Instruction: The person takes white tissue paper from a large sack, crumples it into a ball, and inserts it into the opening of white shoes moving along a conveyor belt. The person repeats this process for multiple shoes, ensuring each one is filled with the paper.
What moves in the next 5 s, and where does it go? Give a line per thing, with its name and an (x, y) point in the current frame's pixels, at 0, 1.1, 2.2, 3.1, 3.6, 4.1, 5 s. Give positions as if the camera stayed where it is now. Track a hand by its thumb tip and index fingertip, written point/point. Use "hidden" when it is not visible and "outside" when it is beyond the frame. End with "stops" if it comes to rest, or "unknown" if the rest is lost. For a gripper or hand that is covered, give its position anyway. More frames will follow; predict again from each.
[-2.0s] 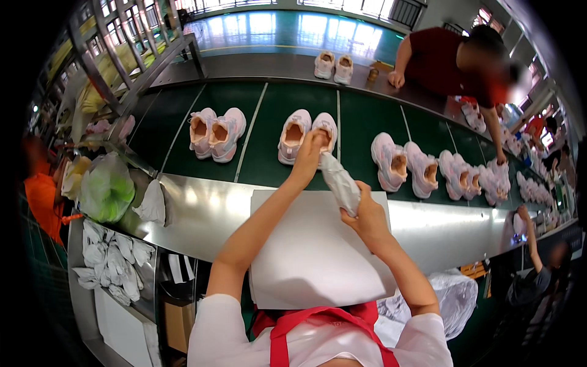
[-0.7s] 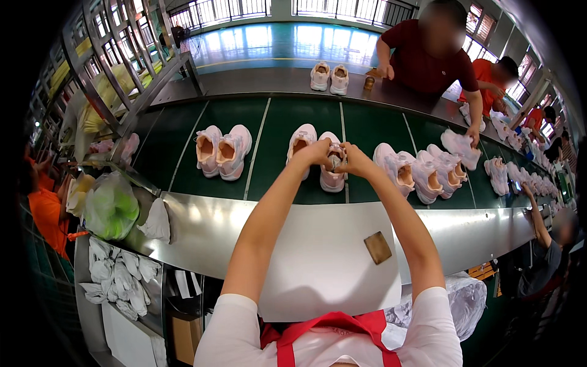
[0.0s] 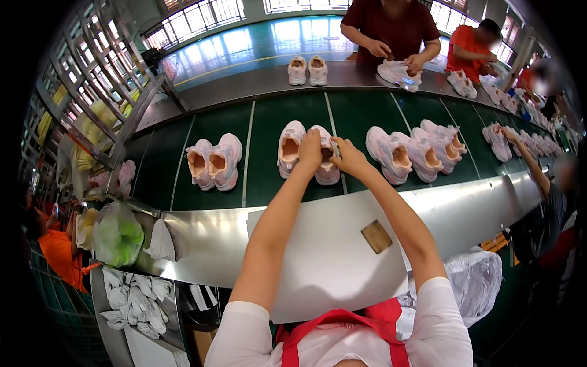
white and pink sneaker: (324, 156) (342, 157) stops
small brown block: (376, 237) (366, 218) (361, 234) stops
white paper sheet: (326, 257) (325, 272) (303, 275) (305, 280) (311, 286) (342, 311) (293, 312)
white tissue paper: hidden hidden (450, 291) (449, 285) (460, 289) (330, 211) hidden
left hand: (317, 148)/(318, 138) (333, 248)/(337, 251) (318, 241)/(316, 240) (320, 246)/(318, 244) (317, 249)/(320, 251) (342, 288)/(324, 285) (298, 272)/(307, 225)
right hand: (335, 161)/(337, 141) (362, 224)/(371, 218) (450, 287)/(460, 280) (439, 297)/(447, 293) (471, 294)/(474, 292) (340, 285)/(334, 273) (298, 314)/(295, 253)

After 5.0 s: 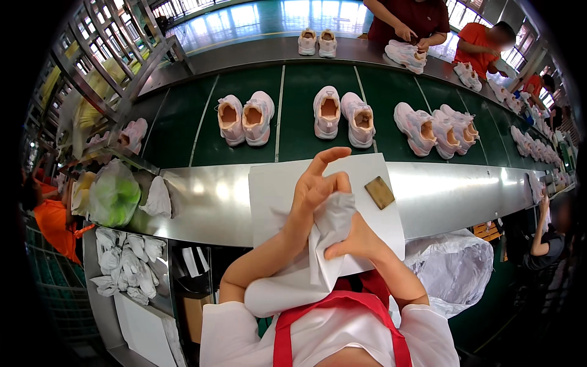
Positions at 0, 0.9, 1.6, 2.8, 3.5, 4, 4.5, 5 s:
white and pink sneaker: (327, 112) (327, 112) (327, 112) (331, 123) (332, 129) (330, 128) (341, 126) (341, 126)
small brown block: (380, 193) (380, 193) (380, 193) (380, 193) (380, 193) (380, 193) (365, 183) (355, 188)
white paper sheet: (312, 257) (318, 248) (314, 173) (348, 129) (336, 127) hidden hidden hidden
white paper sheet: hidden hidden (311, 206) (311, 206) (311, 206) (311, 206) (319, 212) (334, 231)
left hand: (337, 193)/(341, 154) (328, 186)/(345, 188) (322, 168)/(310, 157) (334, 107)/(332, 104) (332, 129)/(333, 109) (327, 116)/(329, 107) (331, 209)/(335, 204) (318, 204)/(321, 206)
right hand: (319, 257)/(319, 191) (315, 268)/(300, 269) (313, 203)/(338, 158) (349, 139)/(362, 133) (333, 130)/(344, 119) (349, 147)/(359, 130) (359, 190)/(365, 184) (348, 194)/(354, 187)

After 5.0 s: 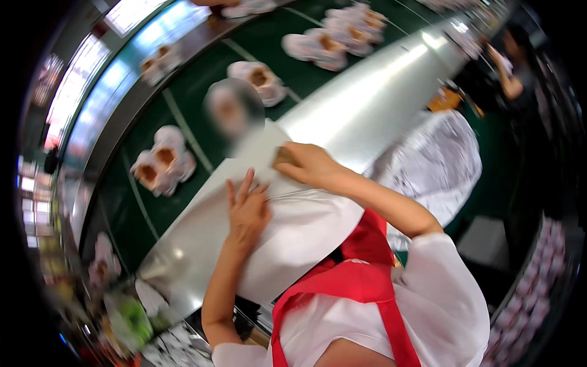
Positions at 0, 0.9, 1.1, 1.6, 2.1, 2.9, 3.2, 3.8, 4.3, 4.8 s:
small brown block: (283, 159) (273, 178) stops
white paper sheet: (284, 229) (268, 244) (265, 248) (264, 249) (277, 248) (197, 339) (157, 325) (179, 327) (192, 338) (152, 309)
white tissue paper: hidden (429, 164) (429, 164) (427, 165) (428, 167) (207, 263) (155, 237) (194, 231) (205, 271) (205, 277)
left hand: (262, 200)/(264, 201) (242, 211)/(241, 211) (243, 211)/(240, 211) (243, 213)/(241, 213) (246, 213)/(245, 214) (227, 255)/(215, 260) (179, 236)/(158, 228) (245, 263)/(166, 221) (173, 243)/(225, 212) (194, 237)/(201, 208)
right hand: (280, 171)/(283, 158) (427, 169)/(434, 163) (425, 169)/(431, 161) (426, 169)/(430, 165) (430, 175)/(434, 173) (241, 256)/(227, 237) (236, 277)/(196, 202) (218, 244)/(207, 220) (248, 305)/(241, 315) (218, 272)/(202, 244)

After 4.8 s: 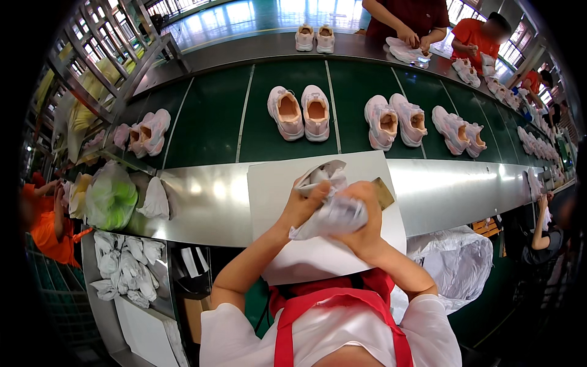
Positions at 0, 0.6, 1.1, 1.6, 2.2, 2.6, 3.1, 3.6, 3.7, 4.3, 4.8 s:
white and pink sneaker: (316, 113) (316, 113) (316, 113) (323, 118) (325, 119) (328, 118) (329, 121) (337, 116) stops
white and pink sneaker: (285, 113) (285, 113) (285, 113) (285, 113) (285, 113) (285, 113) (285, 113) (300, 109) (303, 110) (314, 116) (314, 116)
small brown block: (382, 193) (382, 193) (382, 193) (382, 193) (382, 193) (382, 193) (382, 193) (382, 193) (382, 193) (356, 202) (360, 192)
white paper sheet: (326, 202) (309, 173) (312, 157) (331, 114) (322, 117) (328, 114) hidden hidden hidden hidden hidden
white paper sheet: (321, 255) (321, 255) (321, 255) (321, 255) (321, 255) (321, 255) (321, 255) (321, 255) (321, 255) (363, 210) (376, 241)
left hand: (331, 183)/(335, 168) (317, 155)/(306, 146) (293, 111)/(306, 129) (325, 101)/(321, 99) (326, 103)/(322, 101) (326, 109)/(326, 100) (330, 103)/(331, 97) (313, 127)/(310, 106) (308, 130)/(309, 110) (341, 205)/(351, 197) (332, 201)/(335, 201)
right hand: (322, 222)/(339, 193) (304, 206)/(319, 167) (313, 176)/(325, 150) (330, 124)/(342, 112) (320, 123)/(329, 120) (330, 121)/(335, 113) (335, 112)/(338, 101) (350, 134)/(357, 118) (363, 166)/(374, 149) (361, 205)/(360, 198) (399, 191)/(402, 186)

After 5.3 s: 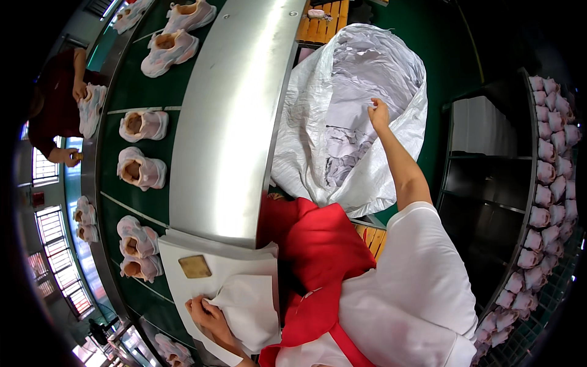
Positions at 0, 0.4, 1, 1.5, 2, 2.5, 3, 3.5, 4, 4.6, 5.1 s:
white paper sheet: (243, 307) (240, 316) (240, 318) (244, 314) (256, 324) outside outside (171, 366) outside (186, 353) (182, 355)
white tissue paper: (360, 106) (358, 106) (358, 107) (353, 121) (253, 157) (199, 358) (181, 354) (159, 347) (220, 358) hidden hidden
left hand: (203, 302)/(203, 299) (202, 303)/(202, 301) (205, 303)/(204, 302) (207, 305)/(207, 303) (223, 325)/(224, 331) (197, 366)/outside outside (205, 360)/(177, 337) outside/(198, 335) (187, 356)/(179, 340) (164, 363)/(159, 345)
right hand: (367, 108)/(371, 100) (370, 104)/(374, 96) (370, 108)/(375, 100) (364, 123)/(368, 120) (282, 165)/(277, 151) (187, 363)/(181, 355) outside/(183, 362) (179, 362)/(165, 357) outside (204, 356)/(171, 348) (203, 361)/(181, 347)

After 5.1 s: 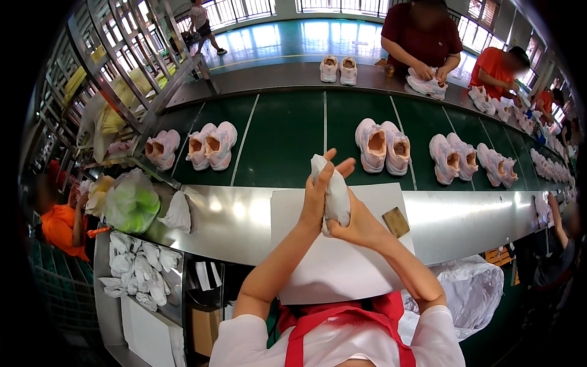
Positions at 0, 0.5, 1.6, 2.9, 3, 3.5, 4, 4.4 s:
small brown block: (396, 222) (396, 222) (396, 222) (396, 222) (382, 218) (369, 227) (378, 224) (378, 224)
white paper sheet: (338, 261) (338, 261) (338, 261) (338, 261) (346, 239) (360, 256) (346, 268) (335, 262)
left hand: (331, 163)/(337, 159) (328, 147)/(331, 166) (373, 139)/(368, 136) (366, 175)/(367, 168) (364, 214)/(366, 211) (349, 226)/(354, 223) (334, 225)/(335, 225) (330, 220)/(328, 220)
right hand: (329, 222)/(328, 189) (334, 209)/(349, 181) (371, 160)/(375, 156) (386, 196)/(396, 179) (379, 218)/(393, 203) (368, 230)/(369, 227) (442, 249)/(440, 246) (449, 288)/(455, 288)

